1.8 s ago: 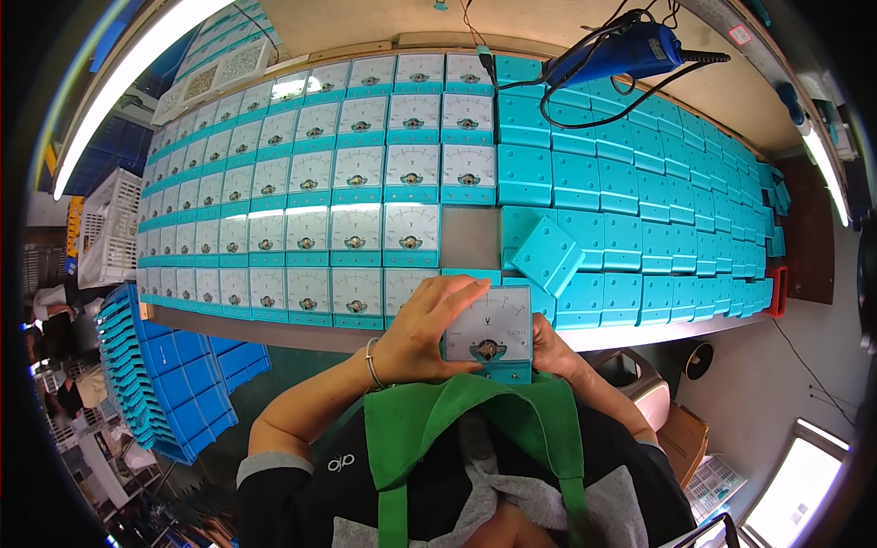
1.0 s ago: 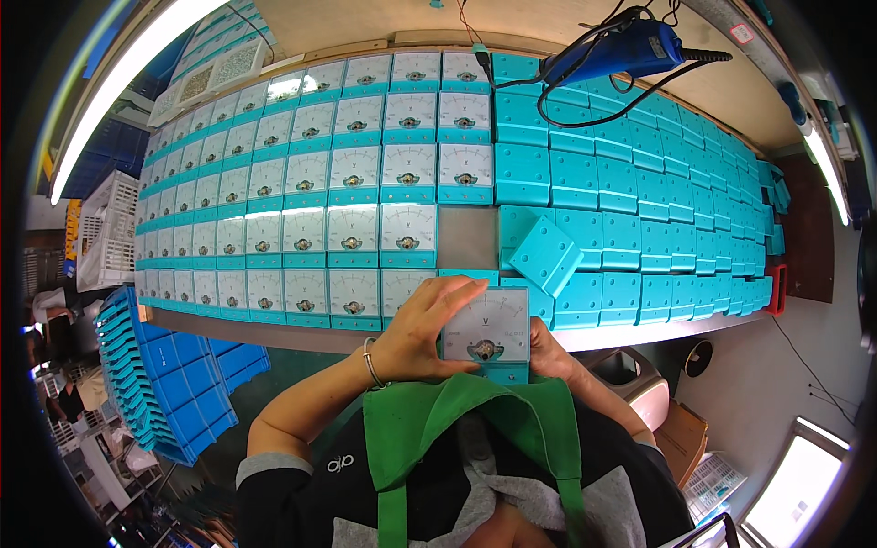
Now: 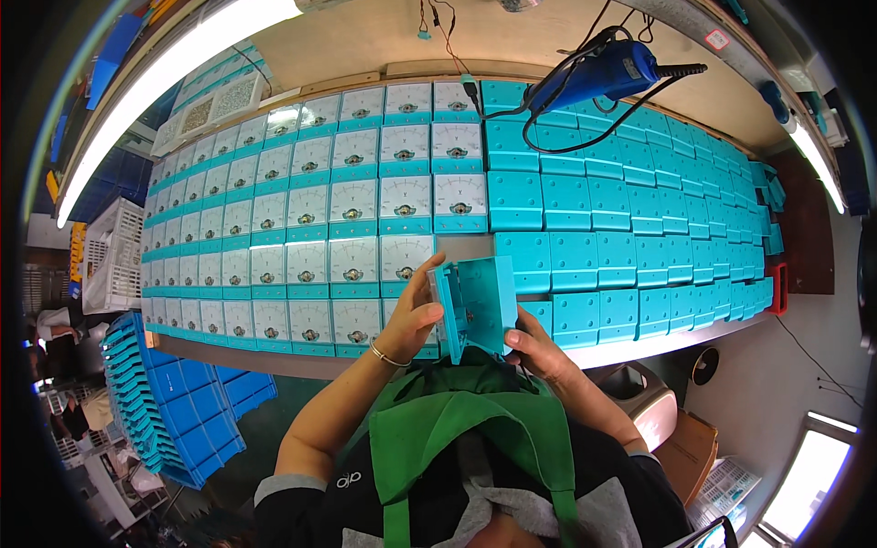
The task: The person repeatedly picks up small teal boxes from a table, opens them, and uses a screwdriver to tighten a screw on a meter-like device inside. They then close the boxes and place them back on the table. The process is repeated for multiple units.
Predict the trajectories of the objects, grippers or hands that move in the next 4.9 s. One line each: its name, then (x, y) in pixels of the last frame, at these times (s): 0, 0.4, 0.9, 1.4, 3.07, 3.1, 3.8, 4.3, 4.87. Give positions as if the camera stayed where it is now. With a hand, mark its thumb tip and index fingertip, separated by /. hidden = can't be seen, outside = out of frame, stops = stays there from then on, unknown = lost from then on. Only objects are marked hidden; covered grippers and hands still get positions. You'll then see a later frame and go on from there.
teal plastic meter case: (488, 303) (468, 297) (462, 264) (468, 249) stops
white-dial voltmeter panel: (460, 201) (460, 201) (460, 201) (462, 199) (481, 306) (481, 307) (479, 314) (488, 318) (490, 324)
red-handled screwdriver: (522, 367) (520, 333) (517, 298) (517, 298) (533, 305) (533, 305) (520, 316) hidden hidden
left hand: (441, 308)/(445, 257) (464, 320)/(444, 252) (444, 269)/(439, 242) (452, 220)/(463, 169) (468, 332)/(481, 253) (468, 333)/(482, 254) (468, 340)/(481, 259) (480, 350)/(479, 256) (481, 355)/(488, 267)
right hand: (507, 334)/(485, 298) (465, 355)/(474, 283) (502, 308)/(525, 259) (508, 305)/(515, 272) (523, 313)/(534, 285) (521, 314)/(530, 287) (510, 323)/(519, 295) (502, 339)/(500, 328) (499, 350)/(492, 339)

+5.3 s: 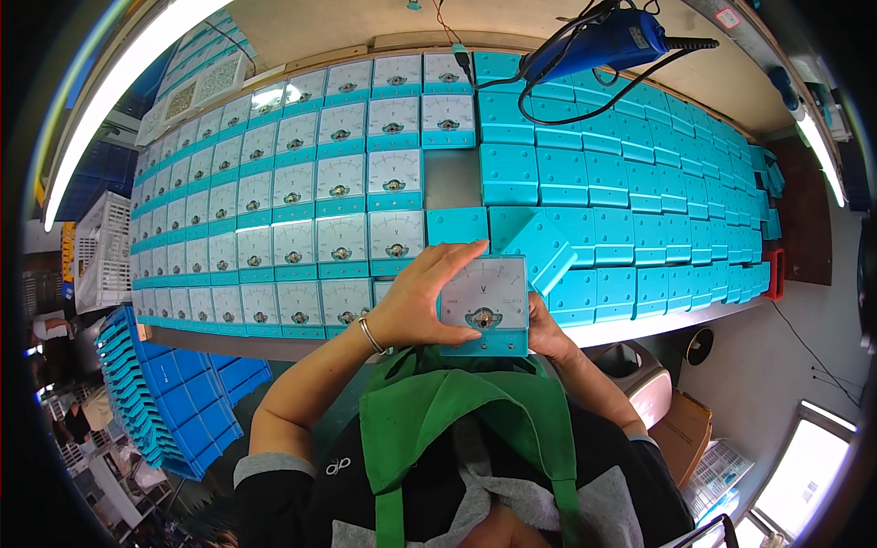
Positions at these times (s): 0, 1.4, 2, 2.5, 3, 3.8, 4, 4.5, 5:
white-dial voltmeter panel: (482, 304) (444, 269) (434, 258) hidden hidden hidden hidden hidden hidden
teal plastic meter case: (541, 255) (485, 267) (461, 245) (454, 179) stops
white-dial voltmeter panel: (448, 121) (448, 121) (448, 121) (448, 121) (453, 119) (470, 303) (473, 331) (477, 341) (477, 343)
red-handled screwdriver: hidden (509, 328) (511, 298) (513, 278) (513, 279) hidden hidden hidden hidden
left hand: (473, 336)/(482, 245) (446, 274)/(444, 214) (457, 274)/(430, 204) (434, 177)/(429, 150) (434, 143)/(449, 94) (458, 335)/(464, 242) (458, 363)/(467, 270) unknown
right hand: (492, 331)/(484, 321) (496, 299)/(488, 252) (459, 302)/(491, 237) (495, 285)/(517, 238) (494, 284)/(507, 244) (514, 294)/(534, 239) (503, 304)/(519, 254) (485, 359)/(473, 346) (487, 363)/(474, 347)

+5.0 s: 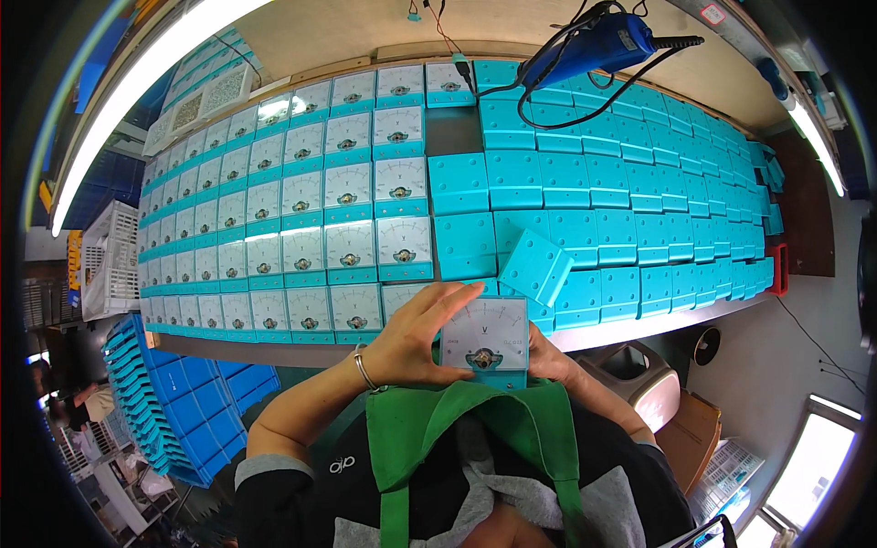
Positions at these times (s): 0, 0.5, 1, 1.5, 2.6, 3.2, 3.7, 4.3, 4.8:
white-dial voltmeter panel: (484, 341) (484, 342) (483, 342) (433, 333) (445, 264) hidden hidden hidden hidden
teal plastic meter case: (536, 267) (536, 267) (536, 267) (536, 264) (469, 254) (450, 126) stops
white-dial voltmeter panel: (449, 84) (449, 84) (449, 84) (449, 84) (449, 84) (449, 84) (450, 88) (471, 232) (463, 281)
red-handled screwdriver: hidden hidden hidden hidden hidden (518, 291) (517, 301) (498, 311) hidden
left hand: (468, 377)/(481, 286) (466, 380)/(479, 289) (464, 379)/(477, 289) (413, 370)/(431, 296) (469, 295)/(446, 228) (432, 127)/(429, 104) (436, 109)/(439, 69) (448, 261)/(448, 187) (454, 322)/(439, 228)
right hand: (494, 363)/(481, 348) (492, 365)/(477, 346) (491, 364)/(476, 346) (537, 300)/(543, 252) (463, 313)/(492, 248) (499, 296)/(520, 251) (497, 306)/(515, 266) (522, 244)/(478, 254) (504, 292)/(515, 245)

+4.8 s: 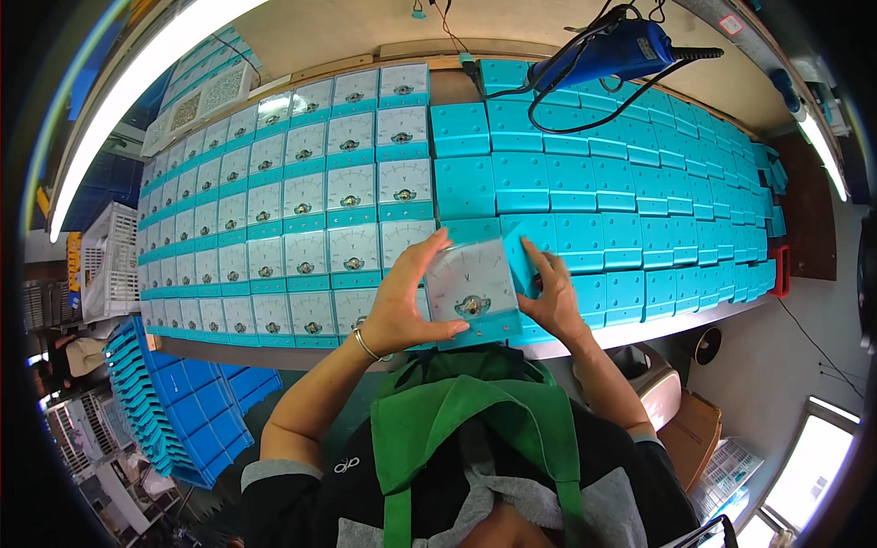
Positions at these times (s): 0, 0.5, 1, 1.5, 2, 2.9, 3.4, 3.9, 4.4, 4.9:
white-dial voltmeter panel: (471, 292) (486, 341) (487, 344) (486, 346) (437, 310) (446, 287) hidden hidden hidden hidden
teal plastic meter case: (522, 260) (529, 258) (529, 258) (529, 258) (532, 254) (486, 282) (472, 253) (418, 140) (427, 120) (437, 101)
white-dial voltmeter panel: (404, 85) (404, 85) (404, 85) (404, 85) (404, 85) (404, 85) (404, 85) (404, 85) (406, 94) (408, 105)
red-handled screwdriver: hidden hidden hidden hidden hidden (521, 350) (509, 329) (498, 310) (489, 294) (490, 294)
left hand: (461, 330)/(446, 235) (473, 378)/(470, 286) (473, 382)/(478, 291) unknown
right hand: (509, 297)/(521, 249) (499, 365)/(486, 357) (496, 362)/(487, 357) (495, 365)/(485, 357) (518, 307)/(519, 277) (504, 325)/(486, 278) (477, 309)/(504, 244) (475, 233)/(492, 198) (470, 290)/(477, 267) (474, 262)/(469, 247)

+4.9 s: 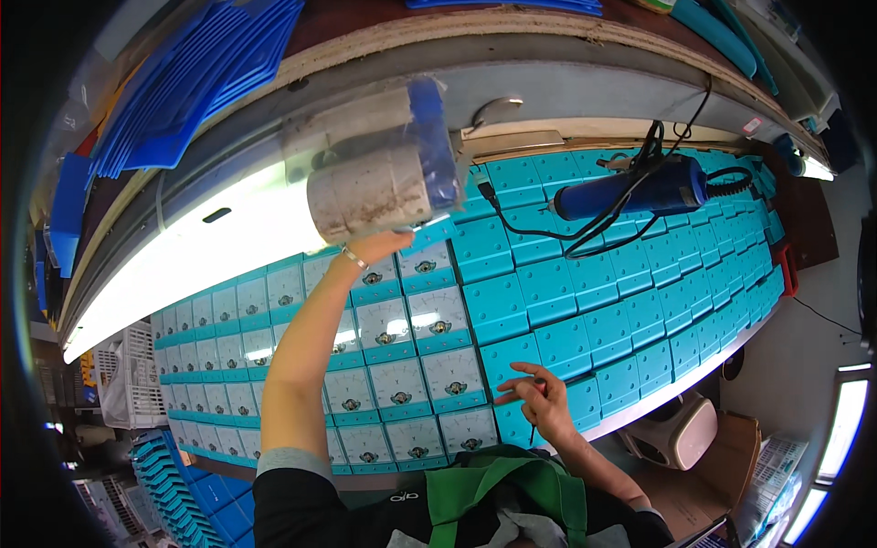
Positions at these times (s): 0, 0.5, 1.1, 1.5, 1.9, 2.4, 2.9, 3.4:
teal plastic meter case: (461, 227) (468, 202) stops
white-dial voltmeter panel: (426, 230) (503, 396) (493, 410) (504, 416) (505, 422) (503, 423) (474, 422) (450, 421)
red-handled screwdriver: (537, 407) (535, 449) (584, 414) (566, 429) (557, 432) (550, 427) (548, 429) (620, 381)
left hand: (411, 242)/(410, 186) (489, 427)/(482, 357) (483, 433)/(481, 365) (490, 439)/(488, 369) stops
right hand: (519, 382)/(510, 366) (543, 384)/(504, 380) (572, 415)/(570, 389) (547, 433)/(566, 411) (534, 438)/(552, 417) (528, 438)/(549, 417) (528, 437)/(545, 420) (600, 387)/(605, 377)

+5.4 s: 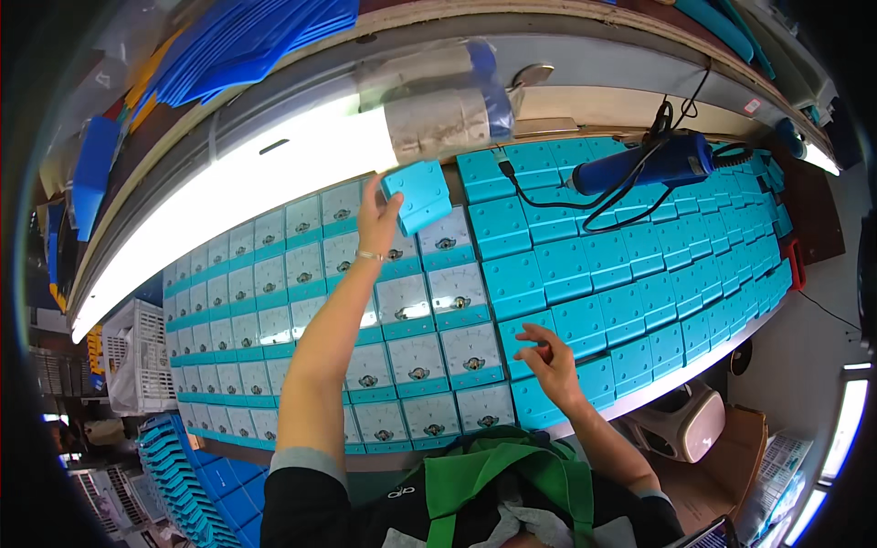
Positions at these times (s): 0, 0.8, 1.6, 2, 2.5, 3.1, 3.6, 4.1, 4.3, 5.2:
teal plastic meter case: (418, 196) hidden (434, 187) stops
white-dial voltmeter panel: (445, 240) (445, 240) (442, 236) (464, 294) (465, 351) stops
red-handled screwdriver: (541, 353) (531, 381) (526, 384) (550, 363) (506, 359) (499, 360) (493, 360) (486, 376) (488, 373) (493, 359)
left hand: (401, 204)/(385, 182) (442, 216)/(440, 197) (423, 260)/(427, 218) (436, 317)/(433, 265) (448, 373)/(444, 315) stops
right hand: (521, 345)/(525, 315) (518, 384)/(517, 362) (518, 392)/(516, 373) (545, 364)/(547, 351) (497, 366)/(501, 351) (493, 369)/(493, 355) (481, 367)/(487, 355) (473, 378)/(477, 366) (474, 395)/(462, 390) (478, 364)/(484, 351)

